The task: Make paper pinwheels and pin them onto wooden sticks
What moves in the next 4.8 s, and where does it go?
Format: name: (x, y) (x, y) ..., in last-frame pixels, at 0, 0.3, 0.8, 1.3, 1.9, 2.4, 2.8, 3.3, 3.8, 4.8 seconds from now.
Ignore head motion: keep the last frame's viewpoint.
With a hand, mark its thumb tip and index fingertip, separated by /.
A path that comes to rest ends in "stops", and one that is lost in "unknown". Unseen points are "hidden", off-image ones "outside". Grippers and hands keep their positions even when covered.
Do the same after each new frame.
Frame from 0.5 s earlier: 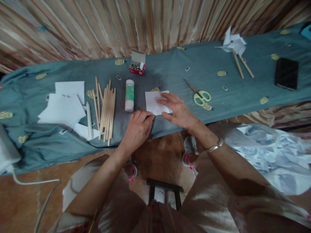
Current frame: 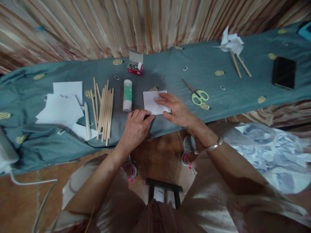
green and white glue stick: (128, 93) (128, 93) (128, 93) (128, 93) (129, 92) (157, 95) (166, 93) (171, 92) (180, 83) (163, 90)
white glue stick cap: (127, 106) (127, 106) (127, 106) (127, 106) (125, 103) (144, 108) (147, 110) (138, 103) (130, 97) (130, 97)
left hand: (151, 121)/(155, 117) (148, 122)/(151, 118) (147, 114)/(151, 108) (137, 111)/(138, 111) (128, 102)/(123, 92) (147, 100)/(150, 100) (151, 102)/(153, 103) (141, 101)/(142, 93) (162, 115)/(162, 106) (163, 119)/(162, 108)
right hand: (162, 113)/(154, 102) (162, 112)/(154, 103) (163, 113)/(155, 103) (163, 111)/(154, 103) (160, 105)/(158, 95) (157, 98)/(155, 98) (165, 91)/(164, 96) (173, 84)/(171, 88) (168, 90)/(171, 89) (155, 100)/(161, 96)

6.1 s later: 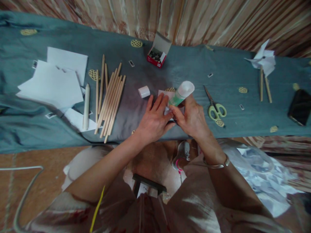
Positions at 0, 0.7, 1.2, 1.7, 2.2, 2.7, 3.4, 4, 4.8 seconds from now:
green and white glue stick: (179, 96) (182, 98) (186, 96) (184, 93) (180, 94) (185, 96) (179, 93) (211, 89) (211, 102)
white glue stick cap: (144, 92) (144, 92) (144, 92) (144, 92) (144, 92) (144, 92) (144, 92) (144, 92) (152, 97)
left hand: (173, 124)/(173, 113) (173, 124)/(173, 114) (173, 124)/(177, 112) (173, 124)/(175, 113) (173, 124)/(172, 114) (173, 124)/(176, 112) (173, 124)/(174, 114) (173, 123)/(176, 112) (154, 102)/(151, 92)
right hand: (171, 106)/(173, 100) (174, 108)/(176, 101) (175, 105)/(180, 98) (173, 103)/(177, 96) (171, 106)/(174, 99) (175, 106)/(179, 100) (171, 103)/(173, 95) (198, 93)/(197, 96) (214, 99)/(207, 103)

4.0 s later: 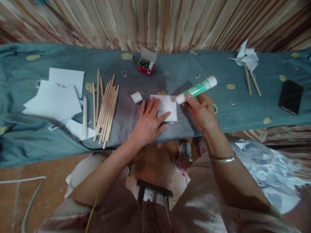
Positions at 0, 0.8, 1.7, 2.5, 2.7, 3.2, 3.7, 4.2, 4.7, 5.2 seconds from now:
white paper square (pinwheel): (164, 107) (164, 107) (164, 107) (164, 107) (164, 107) (164, 109) (164, 109) (168, 114) stops
green and white glue stick: (197, 90) (197, 101) (186, 106) (168, 110) (150, 98) (138, 99) stops
white glue stick cap: (137, 97) (144, 102) (162, 112) (150, 117) (134, 107) (124, 106) stops
left hand: (167, 125)/(169, 114) (146, 107)/(143, 98) (161, 120)/(158, 109) (161, 120)/(158, 111) (144, 108)/(140, 101) (157, 122)/(158, 114) (166, 122)/(166, 121) (166, 128)/(166, 128) (167, 129)/(168, 128) (167, 129)/(171, 127)
right hand: (185, 94)/(186, 97) (198, 99)/(194, 102) (186, 109)/(181, 109) (165, 115)/(163, 114) (175, 110)/(173, 106) (177, 119)/(170, 113) (177, 122)/(170, 114) (176, 125)/(174, 122) (173, 123)/(173, 122) (172, 121)/(172, 122)

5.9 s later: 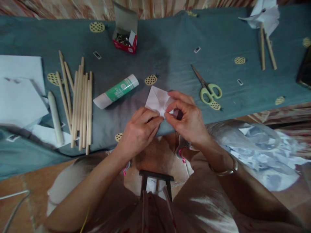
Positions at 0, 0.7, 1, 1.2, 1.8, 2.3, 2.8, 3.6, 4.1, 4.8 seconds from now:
white paper square (pinwheel): (161, 105) (161, 105) (161, 104) (160, 102) (161, 105) (157, 108) (159, 112) stops
left hand: (160, 123)/(164, 121) (160, 124)/(165, 122) (161, 124)/(164, 124) (161, 124)/(163, 122) (149, 116)/(154, 114) (163, 126)/(162, 122) (158, 129)/(160, 126) (158, 131)/(163, 127) stops
right hand: (167, 114)/(166, 113) (168, 115)/(159, 112) (165, 118)/(156, 113) (165, 119)/(155, 112) (180, 111)/(170, 100) (174, 120)/(164, 110) (173, 124)/(170, 123) (162, 117)/(162, 119) (161, 118)/(162, 117) (167, 120)/(165, 120)

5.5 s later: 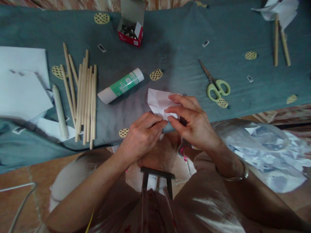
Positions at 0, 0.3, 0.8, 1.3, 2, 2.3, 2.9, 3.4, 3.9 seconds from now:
white paper square (pinwheel): (162, 107) (162, 107) (162, 105) (165, 106) (161, 110) (164, 113) (162, 112) stops
left hand: (162, 127)/(168, 125) (162, 128)/(168, 125) (163, 127)/(167, 123) (152, 119)/(159, 117) (164, 128)/(165, 124) (163, 130)/(165, 128) (162, 132)/(166, 128) stops
right hand: (170, 117)/(164, 114) (170, 118)/(160, 114) (172, 121)/(160, 116) (183, 110)/(172, 98) (179, 125)/(170, 114) (178, 125)/(174, 125) (169, 119)/(166, 120) stops

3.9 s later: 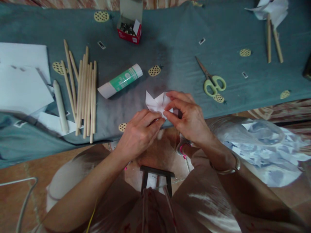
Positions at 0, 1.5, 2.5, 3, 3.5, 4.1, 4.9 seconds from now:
right hand: (167, 112)/(165, 113) (173, 118)/(160, 110) (184, 115)/(173, 109) (175, 115)/(173, 114) (171, 111)/(168, 112) (170, 111)/(165, 111) (170, 111)/(164, 110)

